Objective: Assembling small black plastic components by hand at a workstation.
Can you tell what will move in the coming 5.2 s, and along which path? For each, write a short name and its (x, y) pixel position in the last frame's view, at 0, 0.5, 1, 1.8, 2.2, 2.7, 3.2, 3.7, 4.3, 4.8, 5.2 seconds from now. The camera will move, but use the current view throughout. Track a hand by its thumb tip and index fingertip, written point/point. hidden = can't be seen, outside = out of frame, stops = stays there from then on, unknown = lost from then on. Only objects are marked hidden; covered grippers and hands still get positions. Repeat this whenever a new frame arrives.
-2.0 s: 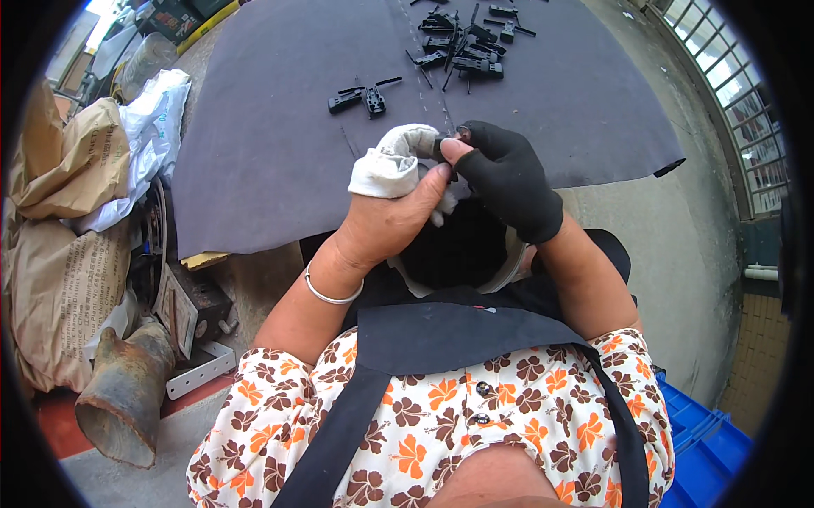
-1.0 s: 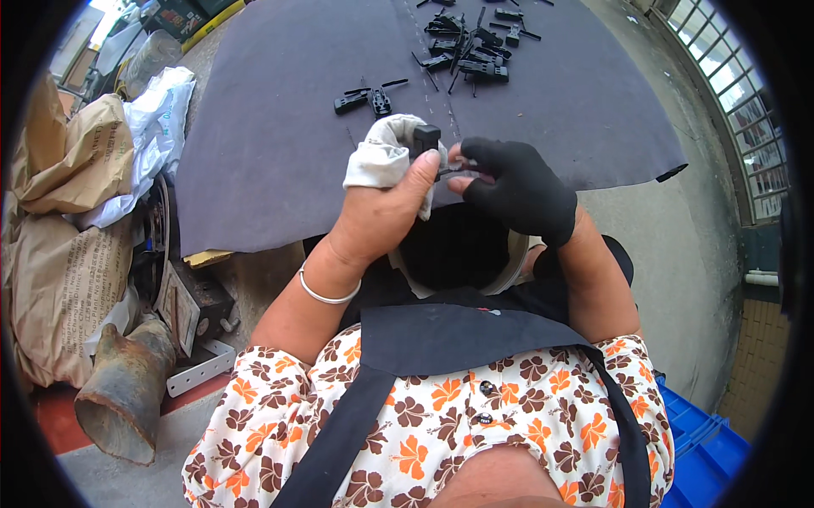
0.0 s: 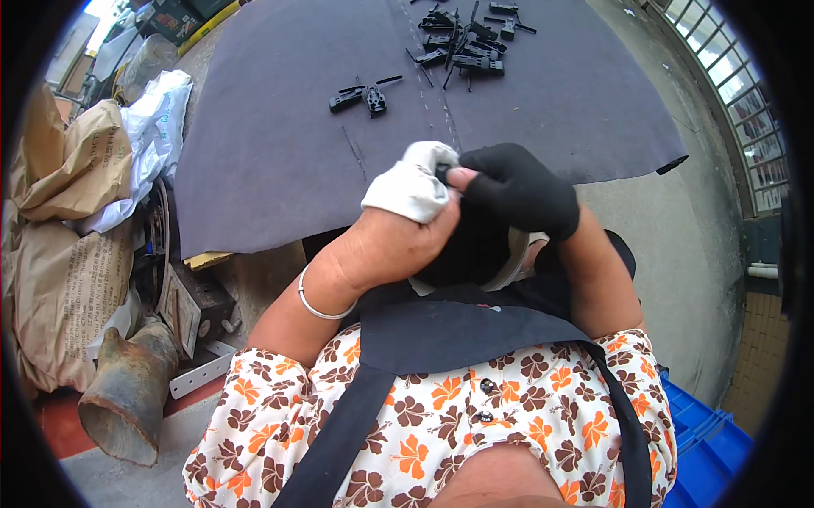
black plastic component: (375, 100) (407, 103) (445, 107) (458, 133) (433, 120) (446, 143) (447, 147) hidden hidden hidden hidden
black plastic component: (345, 100) (345, 100) (345, 100) (345, 100) (345, 100) (345, 100) (345, 100) (362, 118) (459, 162) (464, 139) (453, 121)
small metal trimming tool: (461, 148) (475, 138) (467, 160) (469, 127) (470, 143) (470, 140) (476, 140) (481, 140) hidden hidden hidden
left hand: (453, 196)/(453, 180) (357, 104)/(390, 95) (454, 118)/(442, 84) (460, 153)/(460, 121) (448, 137)/(437, 108) (457, 163)/(465, 146) (452, 162)/(457, 140) (362, 120)/(354, 99) (436, 167)/(459, 141) (452, 153)/(456, 124) (450, 141)/(446, 123)
right hand: (456, 169)/(450, 178) (472, 149)/(487, 162) (450, 162)/(468, 151) (467, 138)/(455, 137) (469, 148)/(465, 139) (461, 151)/(464, 146) (455, 155)/(456, 157) (478, 149)/(498, 162) (481, 129)/(477, 120) (511, 106)/(498, 130) (466, 138)/(468, 156)

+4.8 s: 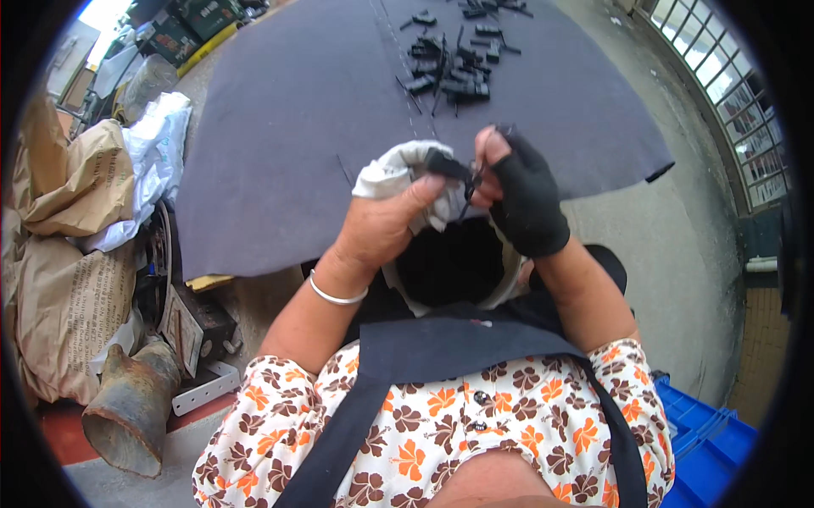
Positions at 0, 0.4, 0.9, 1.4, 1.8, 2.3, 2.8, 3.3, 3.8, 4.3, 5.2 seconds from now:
black plastic component: (448, 166) (438, 150) (464, 187) (454, 173) (436, 174) (433, 176) (437, 180) (437, 179) hidden hidden hidden
small metal trimming tool: hidden hidden (482, 152) (469, 167) (451, 172) (453, 170) (462, 173) (480, 154) (497, 137) hidden hidden
left hand: (439, 179)/(443, 150) (437, 167)/(433, 150) (461, 192)/(458, 169) (459, 191)/(448, 161) (445, 187)/(438, 166) (444, 190)/(436, 162) (442, 194)/(454, 169) (447, 196)/(451, 169) (338, 440)/(239, 199) unknown
right hand: (495, 130)/(483, 154) (453, 163)/(457, 179) (460, 164)/(472, 161) (451, 180)/(460, 171) (451, 183)/(454, 188) (452, 183)/(443, 184) (455, 191)/(456, 172) (451, 183)/(448, 187) (497, 139)/(501, 161) (504, 160)/(512, 181) (510, 126)/(514, 137)

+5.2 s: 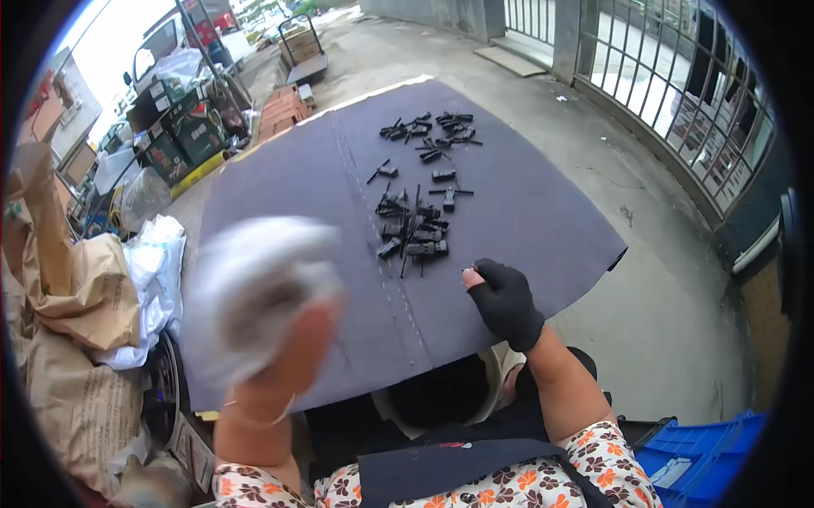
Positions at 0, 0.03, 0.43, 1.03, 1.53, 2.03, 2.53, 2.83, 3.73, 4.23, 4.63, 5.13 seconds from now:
black plastic component: hidden hidden hidden (436, 317) (428, 338) (417, 333) (399, 325) (408, 338) hidden hidden hidden hidden
black plastic component: hidden hidden (432, 271) (429, 287) (429, 287) (429, 287) (429, 287) (429, 287) (424, 307) (402, 325) (406, 332) (405, 341)
small metal trimming tool: hidden hidden hidden hidden (442, 325) (428, 322) (431, 339) (431, 337) (446, 300) (434, 314) (423, 328) (418, 329)
left hand: (351, 298)/(340, 268) (380, 285)/(383, 250) (425, 279)/(428, 259) (399, 317)/(406, 306) (428, 347)/(429, 323) (418, 338)/(415, 320) (404, 332)/(401, 305) (420, 349)/(425, 323) (390, 333)/(399, 331) (403, 330)/(408, 316) (416, 346)/(412, 329) (410, 347)/(406, 329)
right hand: (461, 275)/(467, 282) (464, 275)/(469, 281) (460, 284)/(471, 290) (441, 316)/(440, 299) (426, 340)/(436, 329) (424, 334)/(420, 330) (433, 342)/(434, 334) (427, 350)/(428, 342) (442, 312)/(441, 292) (421, 348)/(415, 323) (420, 337)/(425, 338) (418, 339)/(414, 339)

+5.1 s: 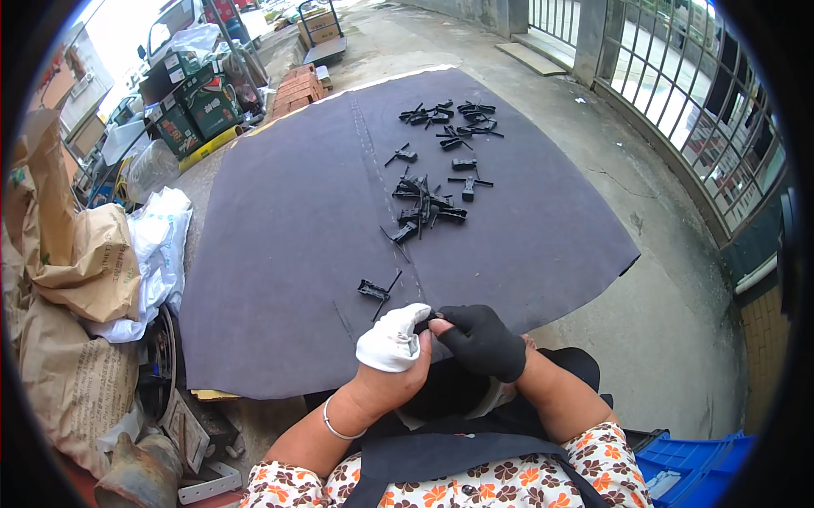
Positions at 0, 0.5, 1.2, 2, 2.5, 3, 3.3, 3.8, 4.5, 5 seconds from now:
black plastic component: (426, 323) (416, 313) (416, 342) hidden hidden hidden hidden hidden hidden hidden
black plastic component: (373, 291) (373, 291) (373, 291) (399, 297) (416, 301) (428, 309) (433, 311) (408, 297) (427, 320) hidden
small metal trimming tool: (438, 314) (446, 322) hidden hidden (426, 338) (441, 309) (441, 313) (439, 320) (441, 314) hidden
left hand: (428, 331)/(426, 312) (421, 326)/(426, 299) (421, 351)/(425, 333) (403, 295)/(397, 287) (415, 308)/(416, 290) (430, 325)/(429, 305) (431, 320)/(432, 298) (415, 305)/(413, 281) (433, 328)/(436, 310) (418, 316)/(418, 295)
right hand: (436, 323)/(431, 323) (442, 329)/(442, 315) (425, 342)/(420, 339) (441, 311)/(444, 288) (435, 335)/(443, 331) (439, 320)/(440, 320) (440, 313)/(437, 315) (443, 327)/(442, 312) (439, 324)/(437, 323) (458, 309)/(466, 318)

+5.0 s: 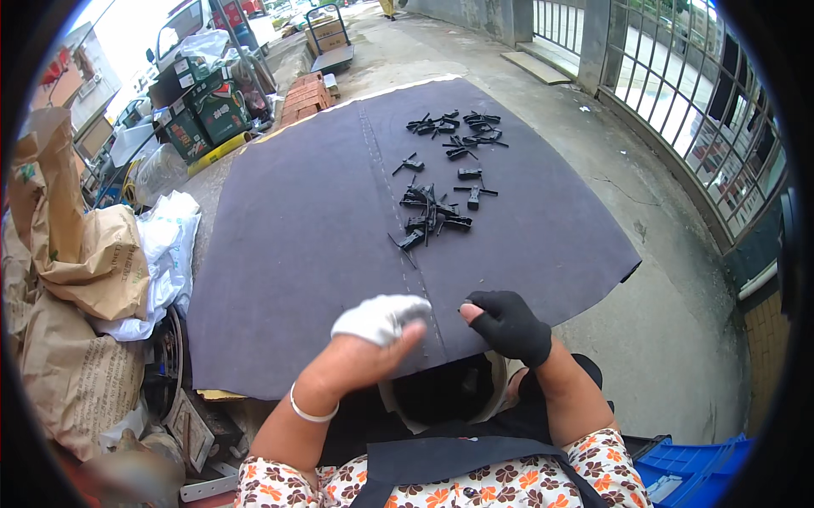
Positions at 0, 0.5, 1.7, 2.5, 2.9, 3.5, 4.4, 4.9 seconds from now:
black plastic component: (411, 240) (430, 281) (439, 322) (413, 306) (430, 323) (441, 366) hidden hidden
bunch of black plastic components: (434, 212) (434, 212) (434, 212) (434, 212) (434, 212) (434, 212) (451, 269) (443, 261)
small metal trimming tool: hidden hidden (454, 315) (444, 330) (451, 327) hidden hidden hidden
left hand: (419, 323)/(418, 302) (425, 293)/(423, 281) (444, 338)/(442, 316) (427, 322)/(422, 294) (439, 336)/(447, 312) (441, 365)/(440, 340) (435, 278)/(431, 229) (432, 296)/(447, 287)
right hand: (458, 315)/(466, 324) (464, 289)/(467, 289) (447, 323)/(452, 322) (451, 338)/(448, 327) (447, 336)/(447, 331) (460, 347)/(462, 352) (463, 302)/(476, 280) (463, 304)/(474, 293)

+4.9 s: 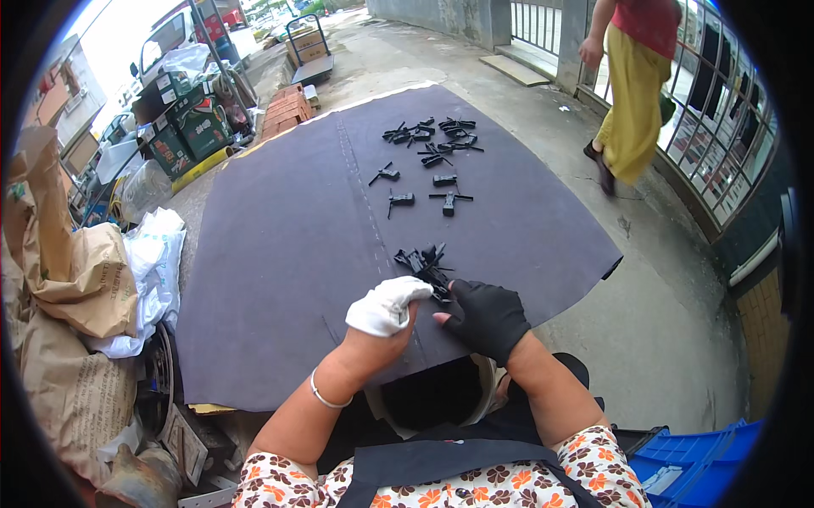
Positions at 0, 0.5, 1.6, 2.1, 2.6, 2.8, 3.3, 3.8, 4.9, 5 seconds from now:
black plastic component: hidden (437, 279) (423, 311) (422, 316) (413, 313) (402, 310) (422, 325) hidden hidden hidden
black plastic component: hidden hidden (421, 275) (421, 275) (421, 275) (421, 275) (421, 275) (421, 275) (421, 319) (422, 321)
small metal trimming tool: hidden hidden (444, 336) (439, 313) (437, 317) (436, 328) hidden hidden (430, 316) (430, 315)
left hand: (415, 303)/(429, 293) (422, 291)/(435, 279) (421, 311)/(416, 285) (427, 331)/(428, 311) (422, 326)/(418, 300) (413, 319)/(412, 294) (423, 337)/(429, 322) (418, 372)/(417, 347) (425, 333)/(424, 311) (424, 334)/(422, 311)
right hand: (448, 310)/(459, 299) (455, 295)/(461, 287) (427, 334)/(434, 317) (435, 324)/(438, 324) (438, 324)/(435, 319) (440, 333)/(439, 321) (430, 334)/(430, 330) (439, 302)/(444, 293) (431, 323)/(432, 325) (430, 324)/(430, 326)

